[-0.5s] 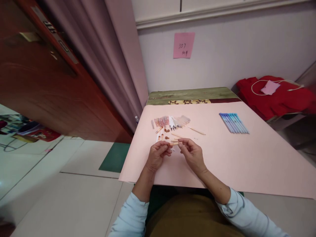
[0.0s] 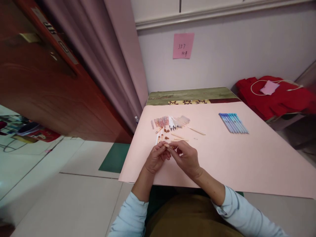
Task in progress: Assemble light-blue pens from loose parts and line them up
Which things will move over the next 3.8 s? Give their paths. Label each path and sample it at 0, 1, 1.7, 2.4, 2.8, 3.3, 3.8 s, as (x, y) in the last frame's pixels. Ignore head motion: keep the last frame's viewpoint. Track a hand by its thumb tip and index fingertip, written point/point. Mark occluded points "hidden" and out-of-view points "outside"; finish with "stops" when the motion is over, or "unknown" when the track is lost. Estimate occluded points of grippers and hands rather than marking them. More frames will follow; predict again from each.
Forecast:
small beige translucent pen part: (167, 145) (166, 144) (160, 139) (157, 141) stops
left hand: (166, 147)/(168, 145) (166, 145)/(170, 141) (160, 142)/(160, 140) (158, 143)/(157, 140) (154, 140)/(155, 139) stops
right hand: (171, 148)/(169, 146) (167, 144)/(168, 144) (185, 133)/(184, 133) (184, 147)/(182, 148) (183, 147)/(182, 147) (170, 149)/(168, 149) (168, 147)/(168, 148)

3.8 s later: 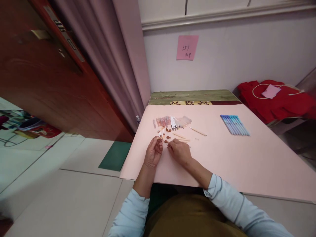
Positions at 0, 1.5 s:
small beige translucent pen part: (159, 140) (177, 131)
left hand: (157, 139)/(158, 138) (176, 131)/(178, 129)
right hand: (170, 146)/(170, 147) (199, 126)/(198, 126)

